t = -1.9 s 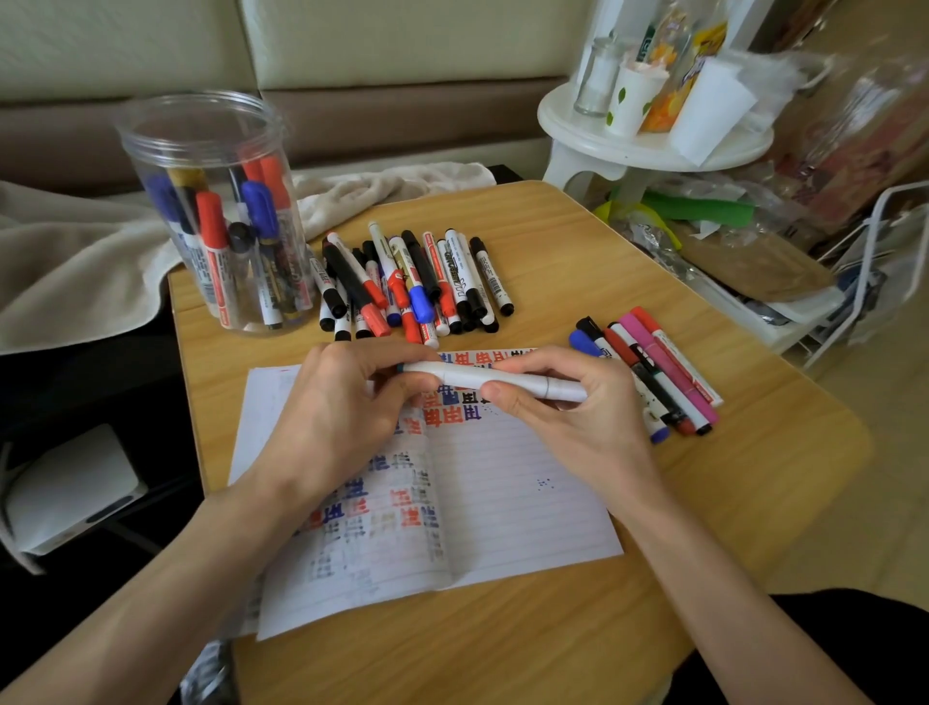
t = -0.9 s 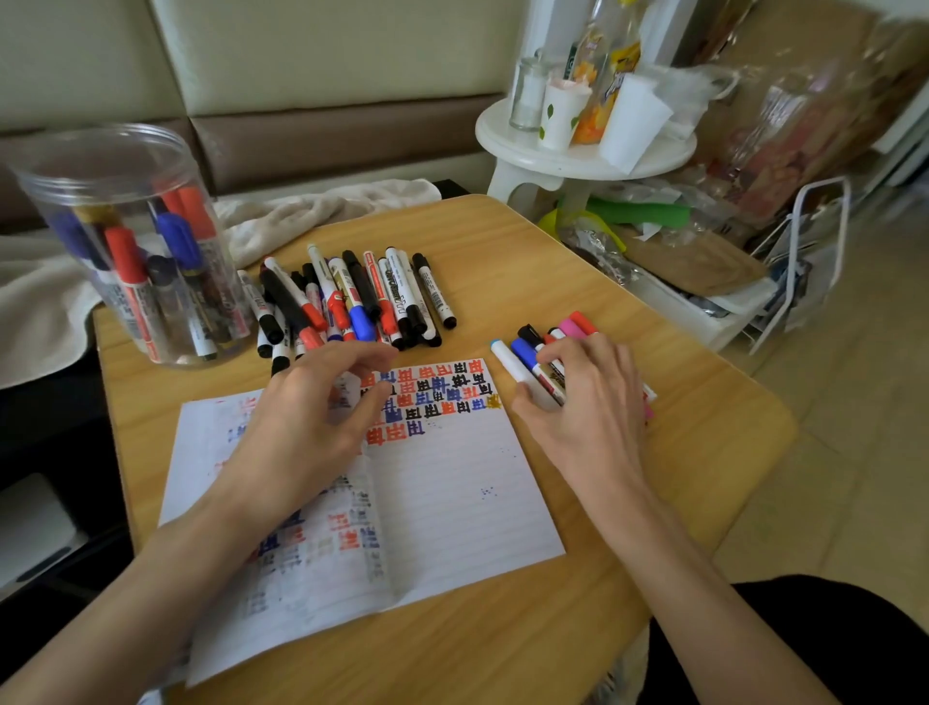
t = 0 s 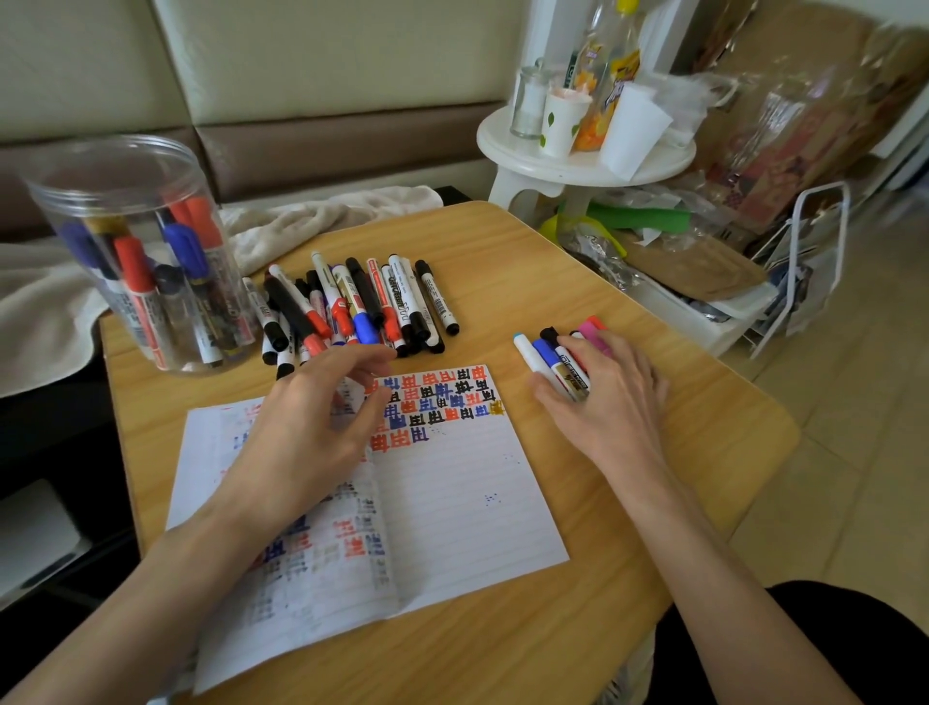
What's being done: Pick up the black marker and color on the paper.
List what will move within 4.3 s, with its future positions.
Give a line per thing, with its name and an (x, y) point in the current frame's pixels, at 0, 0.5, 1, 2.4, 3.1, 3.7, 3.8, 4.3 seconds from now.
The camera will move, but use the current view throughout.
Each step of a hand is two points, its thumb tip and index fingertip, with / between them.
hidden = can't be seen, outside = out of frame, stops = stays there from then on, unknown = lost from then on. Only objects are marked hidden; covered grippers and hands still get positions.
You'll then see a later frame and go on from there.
white whiteboard marker with black cap: (437, 297) (437, 297) (454, 320) (583, 322) (500, 377) stops
left hand: (386, 391)/(396, 350) (367, 374)/(377, 334) (343, 377)/(354, 336) (370, 379)/(382, 385) (383, 415)/(391, 389) (382, 422)/(388, 400) stops
right hand: (534, 376)/(564, 334) (466, 339)/(457, 301) (457, 342)/(485, 338) (551, 315)/(533, 333) (457, 392)/(458, 394) (456, 397)/(457, 400) stops

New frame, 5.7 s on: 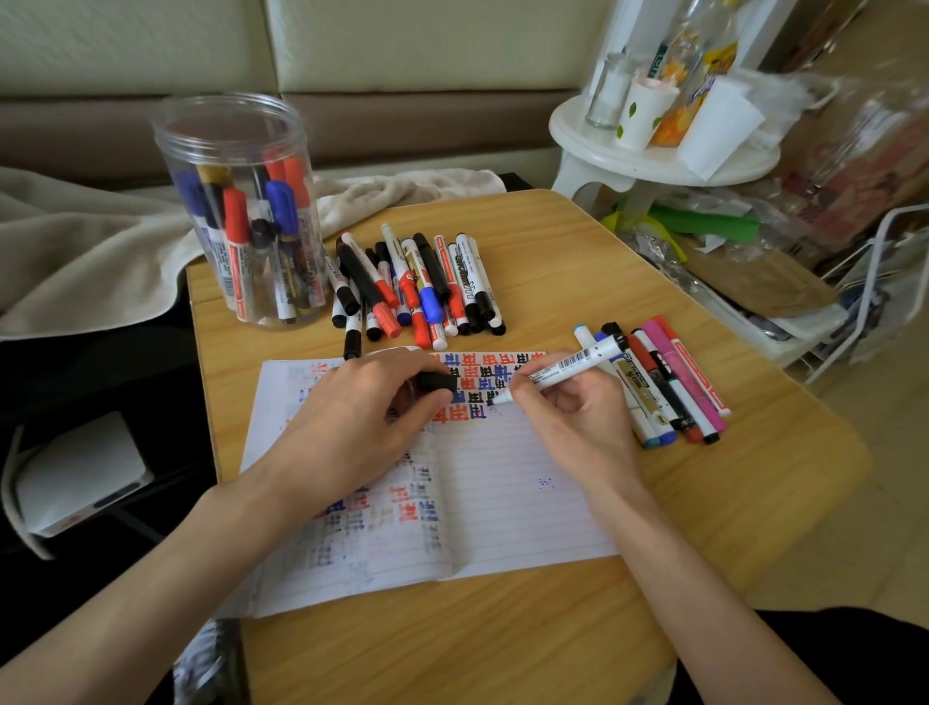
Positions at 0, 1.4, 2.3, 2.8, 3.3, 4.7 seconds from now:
white whiteboard marker with black cap: (560, 371) (563, 370) (532, 369) (510, 377) (492, 390) (594, 370)
left hand: (449, 392)/(452, 372) (450, 386)/(455, 371) (468, 394)/(469, 366) (450, 380)/(457, 356) (455, 380)/(467, 336) (478, 360)/(483, 330)
right hand: (513, 384)/(514, 381) (515, 389)/(516, 384) (498, 385)/(493, 367) (521, 388)/(517, 366) (494, 410)/(504, 399) (574, 362)/(598, 340)

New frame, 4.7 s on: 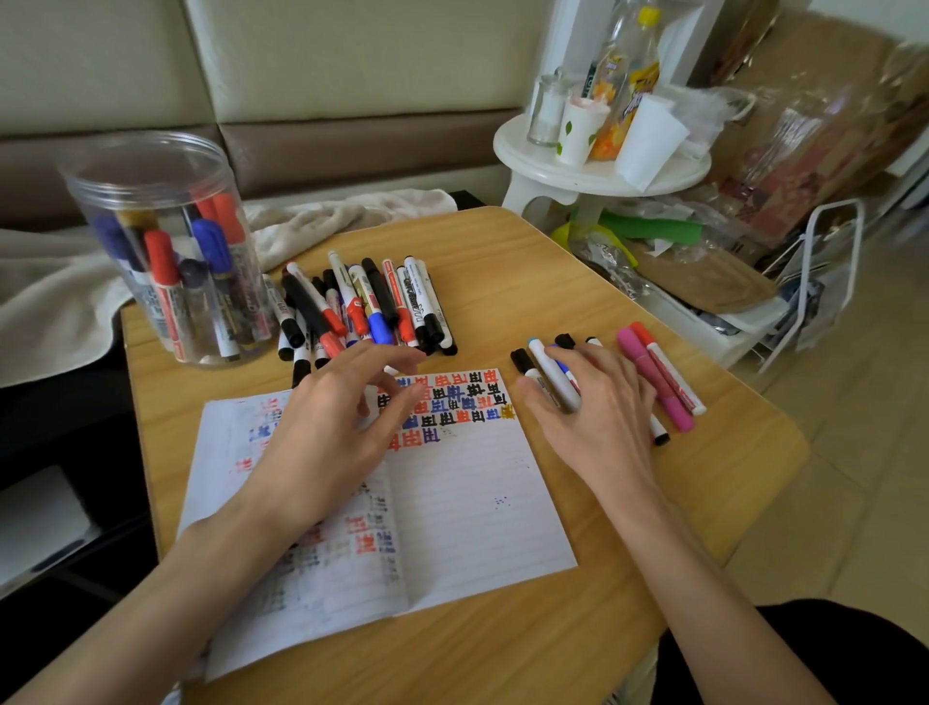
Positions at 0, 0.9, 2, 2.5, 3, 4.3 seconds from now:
white whiteboard marker with black cap: (540, 385) (553, 405) stops
slim white marker with black cap: hidden hidden hidden (424, 301) (411, 298) (458, 313)
pink marker: (655, 378) (663, 364) (625, 362) (634, 381) stops
white marker with red cap: (668, 368) (709, 345) (637, 356) (641, 367) stops
left hand: (421, 386)/(427, 355) (500, 394)/(495, 355) (459, 385)/(459, 350) (405, 379)/(411, 346) (377, 392)/(385, 361) (381, 381)/(388, 350)
right hand: (525, 376)/(548, 353) (643, 362)/(660, 348) (617, 357)/(626, 345) (473, 339)/(493, 315) (431, 342)/(451, 335) (503, 324)/(520, 318)

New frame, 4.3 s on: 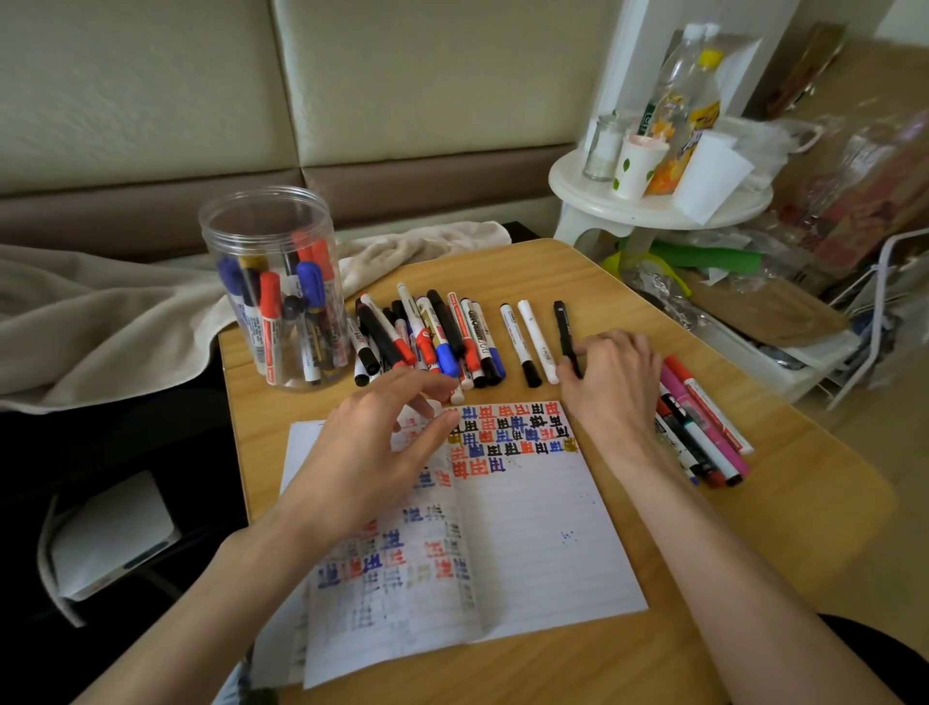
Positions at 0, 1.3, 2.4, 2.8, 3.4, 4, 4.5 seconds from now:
all-black marker: (566, 337) (551, 416) (582, 414) (578, 420) (578, 422) (575, 424) (583, 421)
left hand: (460, 413)/(462, 382) (525, 445)/(524, 425) (473, 454)/(487, 423) stops
right hand: (564, 357)/(581, 351) (533, 396)/(520, 429) (537, 425)/(536, 429) (534, 432)/(533, 436) (532, 437)/(530, 438) (527, 443)/(526, 442) (536, 437)/(535, 432)

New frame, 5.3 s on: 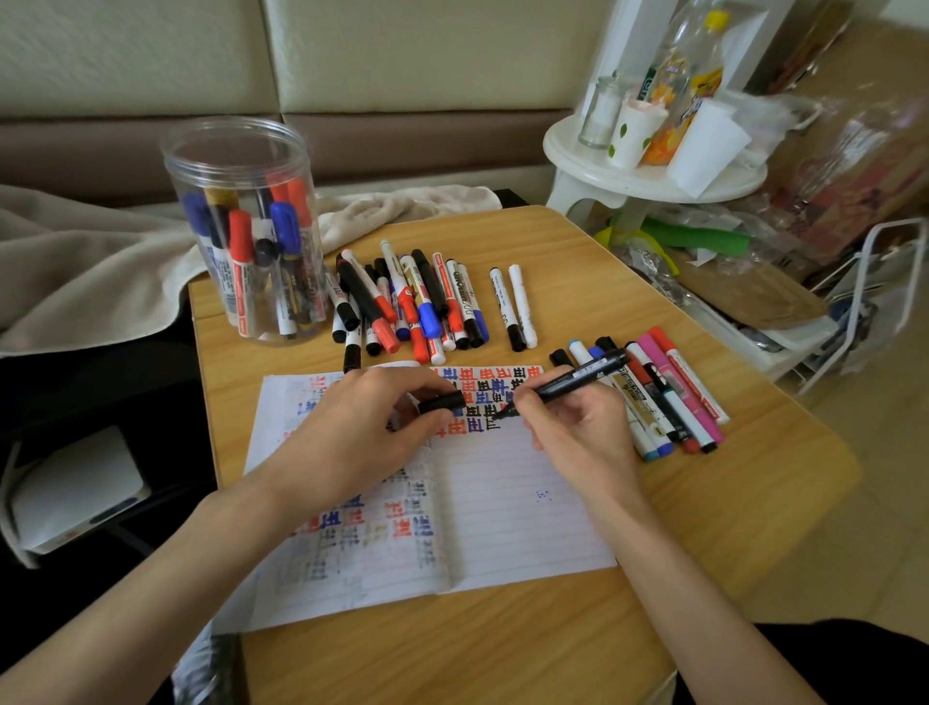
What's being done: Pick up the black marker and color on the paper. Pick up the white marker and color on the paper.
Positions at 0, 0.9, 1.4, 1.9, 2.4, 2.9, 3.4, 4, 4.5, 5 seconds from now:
all-black marker: (565, 384) (561, 385) (565, 369) (521, 386) (494, 390) (476, 384) (443, 353) outside (251, 187) (260, 196)
left hand: (451, 410)/(465, 383) (448, 409)/(462, 376) (452, 409)/(464, 380) (456, 409)/(473, 376) (439, 396)/(448, 370) (411, 382)/(429, 361) (394, 340)/(406, 325) outside (246, 116)/(255, 110) (306, 188)/(267, 112)
right hand: (517, 398)/(515, 395) (511, 405)/(511, 403) (520, 382)/(523, 374) (497, 405)/(494, 380) (515, 400)/(509, 379) (492, 392)/(491, 371) (460, 371)/(456, 350) (333, 251)/(345, 215) (352, 268)/(359, 237) (404, 296)/(409, 269)

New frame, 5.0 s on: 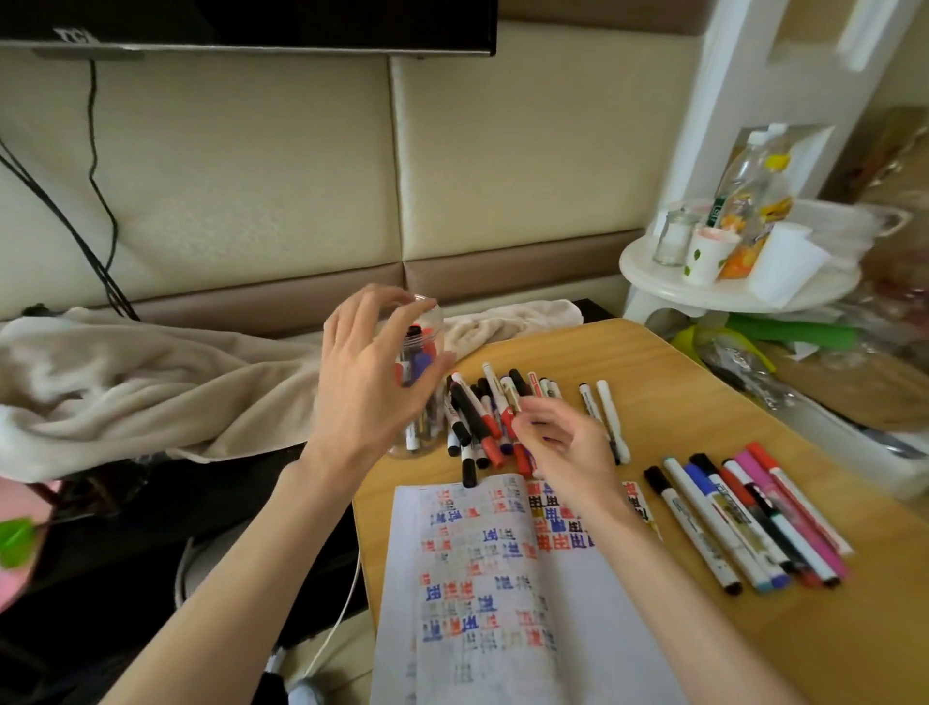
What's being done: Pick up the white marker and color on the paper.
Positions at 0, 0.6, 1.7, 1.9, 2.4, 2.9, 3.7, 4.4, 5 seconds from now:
all-white marker: (613, 422) (613, 415) (619, 466) (610, 486) (646, 502) (744, 470) (678, 501) (683, 500) (676, 503)
left hand: (450, 353)/(425, 303) (559, 473)/(571, 452) (581, 495)/(572, 442) (570, 513)/(571, 494) (587, 519)/(579, 541) (539, 501)/(539, 525) (567, 532)/(563, 515) stops
right hand: (514, 423)/(516, 399) (618, 438)/(628, 423) (701, 437)/(697, 439) (695, 463)/(682, 464) (610, 502)/(599, 506) (707, 471)/(696, 472) (633, 509)/(635, 514) stops

